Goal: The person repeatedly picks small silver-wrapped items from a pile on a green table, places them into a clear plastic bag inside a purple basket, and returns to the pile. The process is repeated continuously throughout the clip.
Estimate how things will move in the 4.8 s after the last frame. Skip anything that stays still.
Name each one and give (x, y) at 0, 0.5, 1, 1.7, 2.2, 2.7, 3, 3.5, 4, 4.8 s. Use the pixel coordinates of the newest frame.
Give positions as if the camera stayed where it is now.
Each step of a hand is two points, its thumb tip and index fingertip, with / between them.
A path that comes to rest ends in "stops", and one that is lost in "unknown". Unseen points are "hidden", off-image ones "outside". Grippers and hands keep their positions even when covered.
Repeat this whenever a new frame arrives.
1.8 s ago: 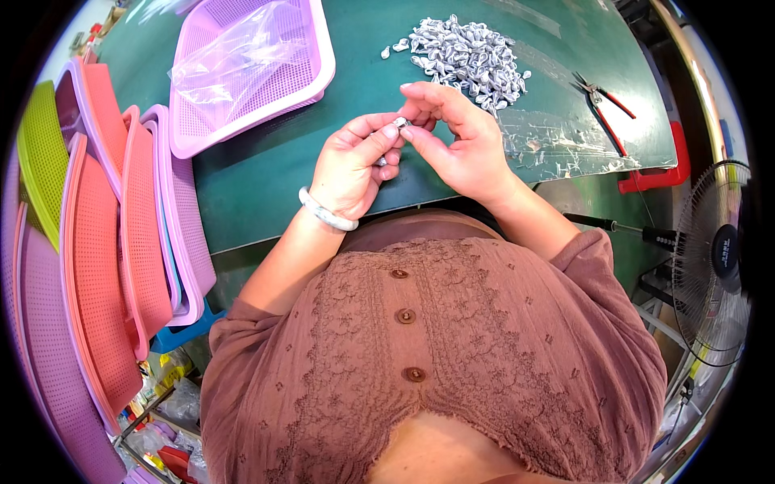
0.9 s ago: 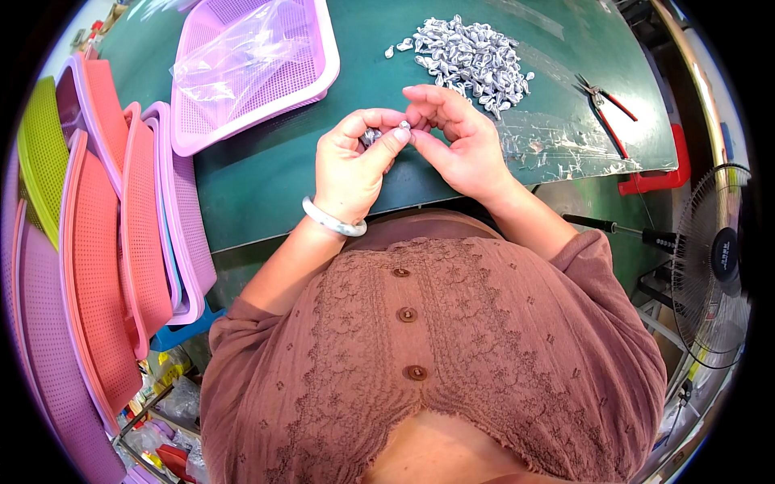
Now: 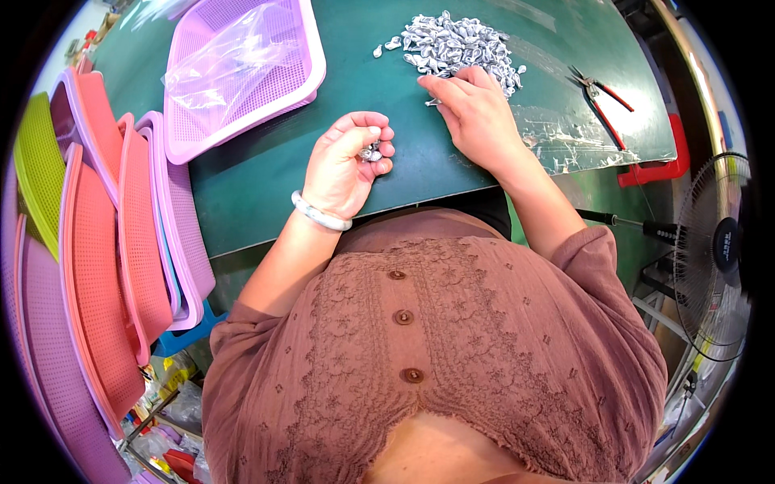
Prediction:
handful of small silver pieces: (371, 152) (367, 136) (361, 139) (353, 137) (353, 130) (367, 158) (373, 163) (372, 161) (373, 146) (365, 145)
small silver piece: (432, 103) (406, 119) (402, 124) (400, 118) (397, 124) (391, 122) (394, 125) (396, 121) hidden hidden
left hand: (374, 128)/(380, 121) (398, 131)/(395, 120) (396, 133)/(393, 122) (390, 125)/(391, 117) (382, 119)/(385, 111) (373, 119)/(385, 122) (377, 120)/(387, 129) (372, 117)/(385, 125) (355, 114)/(389, 113) (348, 114)/(381, 105)
right hand: (448, 103)/(427, 81) (421, 121)/(412, 81) (413, 126)/(402, 85) (417, 114)/(397, 95) (411, 115)/(398, 101) (407, 130)/(394, 101) (405, 128)/(394, 114) (406, 126)/(398, 114) (417, 120)/(402, 113) (389, 163)/(383, 150)

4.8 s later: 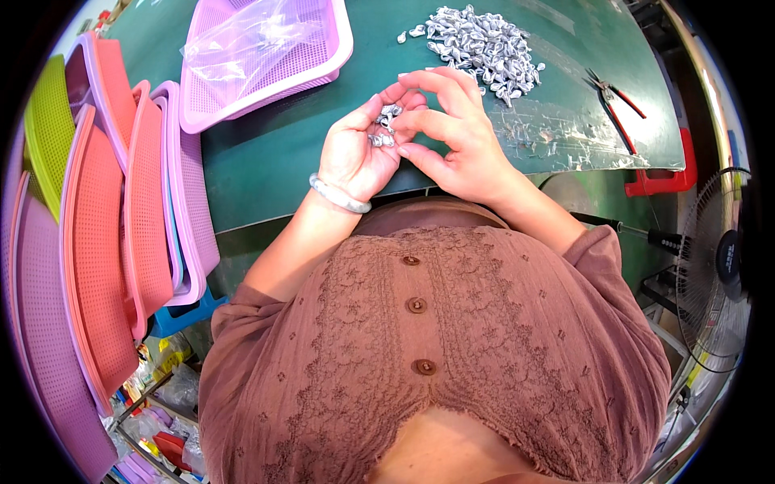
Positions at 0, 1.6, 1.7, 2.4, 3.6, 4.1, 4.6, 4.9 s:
clear plastic bag: (252, 42) (252, 42) (252, 42) (252, 42) (256, 12) (258, 54) (232, 54) (232, 54)
handful of small silver pieces: (385, 126) (352, 121) (345, 114) (285, 48) hidden hidden hidden hidden
left hand: (370, 94)/(404, 88) (344, 76)/(376, 87) (333, 67)/(366, 75) (296, 15)/(314, 15) outside (229, 11)/(228, 29) (296, 62)/(290, 37) (390, 69)/(388, 36)
right hand: (409, 144)/(405, 130) (481, 80)/(479, 55) (478, 81)/(475, 55) outside outside (265, 2)/(297, 18) (438, 30)/(435, 6) (424, 68)/(412, 40)

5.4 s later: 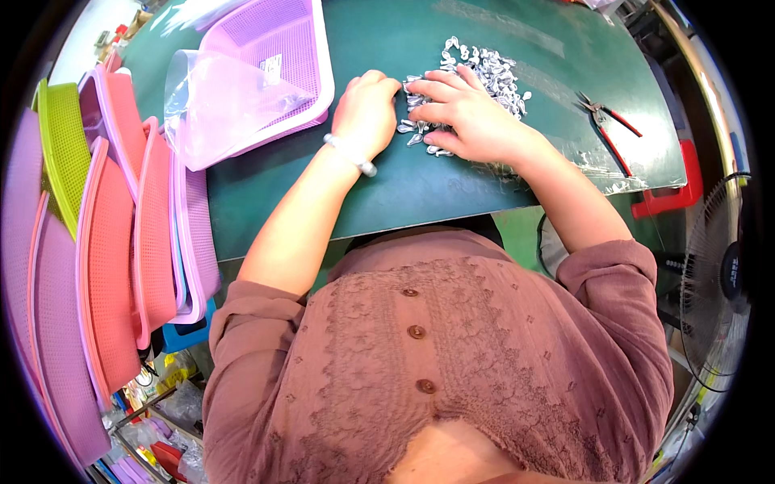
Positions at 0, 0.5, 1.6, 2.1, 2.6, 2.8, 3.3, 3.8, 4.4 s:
small silver piece: (383, 121) (381, 170) (392, 173) (391, 173) (392, 168) (391, 172) (387, 166) (391, 168) (393, 172)
left hand: (386, 98)/(394, 88) (381, 179)/(378, 140) (394, 184)/(388, 157) (391, 186)/(389, 159) (395, 186)/(384, 155) (390, 180)/(386, 166) (369, 163)/(382, 162) (389, 173)/(390, 165) (397, 179)/(389, 169)
right hand: (433, 136)/(419, 116) (417, 165)/(405, 144) (401, 172)/(392, 147) (401, 172)/(390, 147) (402, 172)/(395, 135) stops

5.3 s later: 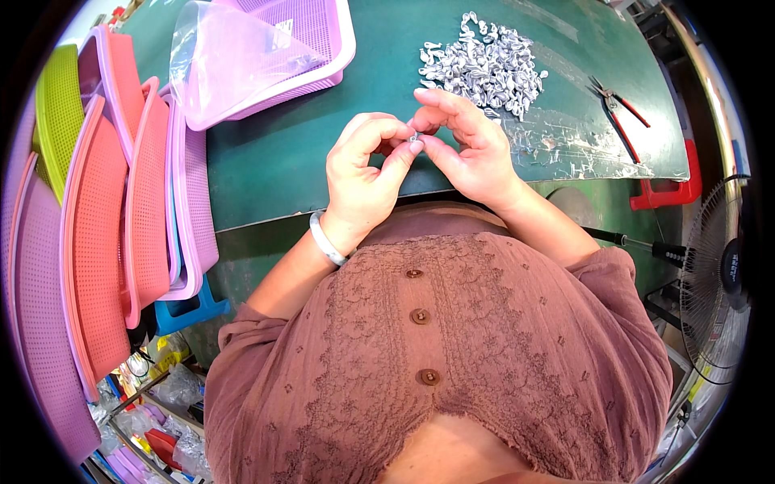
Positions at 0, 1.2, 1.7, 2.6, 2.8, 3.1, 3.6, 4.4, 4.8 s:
small silver piece: (414, 138) hidden hidden (345, 126) stops
small silver piece: hidden hidden (364, 136) (405, 124) (408, 128) (407, 134) (412, 126) (414, 135) (393, 155)
left hand: (416, 144)/(409, 135) (353, 127)/(344, 128) (356, 147)/(351, 136) (396, 129)/(410, 130) (398, 132)/(413, 126) (400, 138)/(416, 121) (391, 123)/(418, 140) (399, 126)/(409, 137) (390, 127)/(402, 130)
right hand: (423, 141)/(418, 95) (447, 94)/(435, 65) (427, 95)/(407, 70) (419, 134)/(407, 84) (420, 137)/(413, 87) (421, 138)/(412, 92) (426, 121)/(414, 93) (428, 123)/(413, 101) (449, 112)/(435, 80)

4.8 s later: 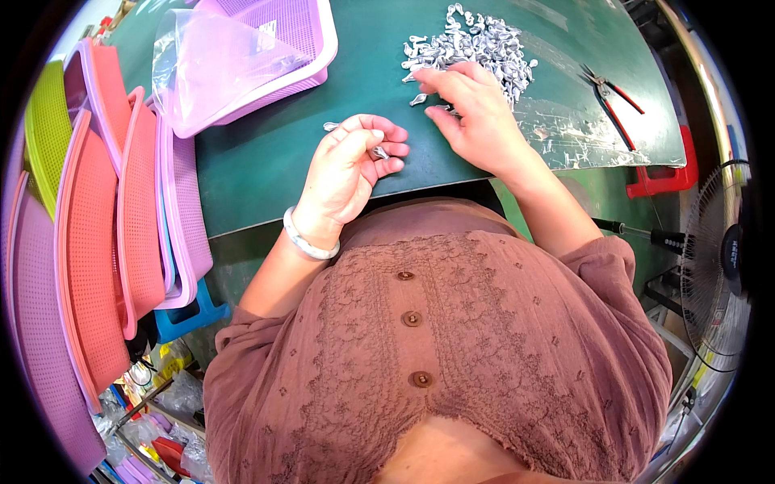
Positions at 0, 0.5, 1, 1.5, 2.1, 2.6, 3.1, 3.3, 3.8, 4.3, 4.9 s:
small silver piece: (418, 99) (407, 106) (408, 115) (405, 117) (398, 129) hidden hidden hidden hidden hidden hidden
small silver piece: hidden hidden hidden hidden hidden (443, 107) (417, 133) (416, 125) (411, 132) stops
left hand: (376, 125)/(389, 126) (395, 128)/(400, 122) (396, 121)/(408, 129) (386, 116)/(400, 127) (390, 125)/(408, 123) (385, 140)/(404, 123) (406, 128)/(420, 131) (409, 133)/(419, 124) (411, 142)/(416, 126) (418, 145)/(414, 125) (418, 146)/(413, 129)
right hand: (437, 107)/(420, 74) (419, 106)/(408, 73) (423, 111)/(407, 79) (415, 124)/(405, 83) (427, 123)/(417, 79) (447, 115)/(438, 82) (427, 136)/(415, 91) (427, 134)/(426, 76) (424, 133)/(420, 80) (422, 144)/(418, 88) (425, 143)/(421, 89)

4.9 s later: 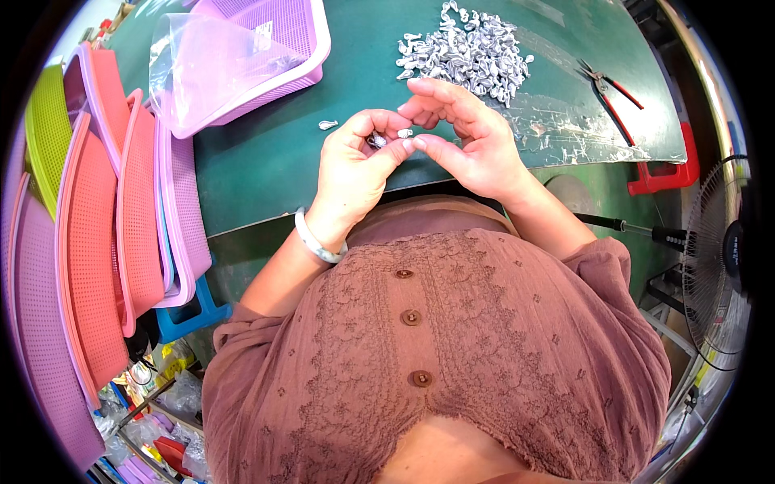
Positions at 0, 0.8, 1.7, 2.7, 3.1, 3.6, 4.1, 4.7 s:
small silver piece: (327, 125) (327, 125) (327, 125) (327, 125) (327, 124) (328, 121) (323, 128) (310, 128)
small silver piece: (406, 133) (404, 132) (404, 128) (399, 136) (388, 132) (382, 137) (381, 138) (381, 130)
left hand: (412, 143)/(407, 126) (410, 141)/(403, 129) (400, 137)/(407, 127) (394, 137)/(408, 124) (328, 130)/(326, 115) (325, 127)/(333, 117) (319, 132)/(329, 123) (309, 135)/(320, 126)
right hand: (419, 140)/(413, 86) (421, 136)/(414, 87) (419, 130)/(413, 83) (409, 137)/(397, 94) (397, 135)/(375, 105) (387, 143)/(365, 118) (395, 138)/(369, 120) (388, 131)/(374, 101)

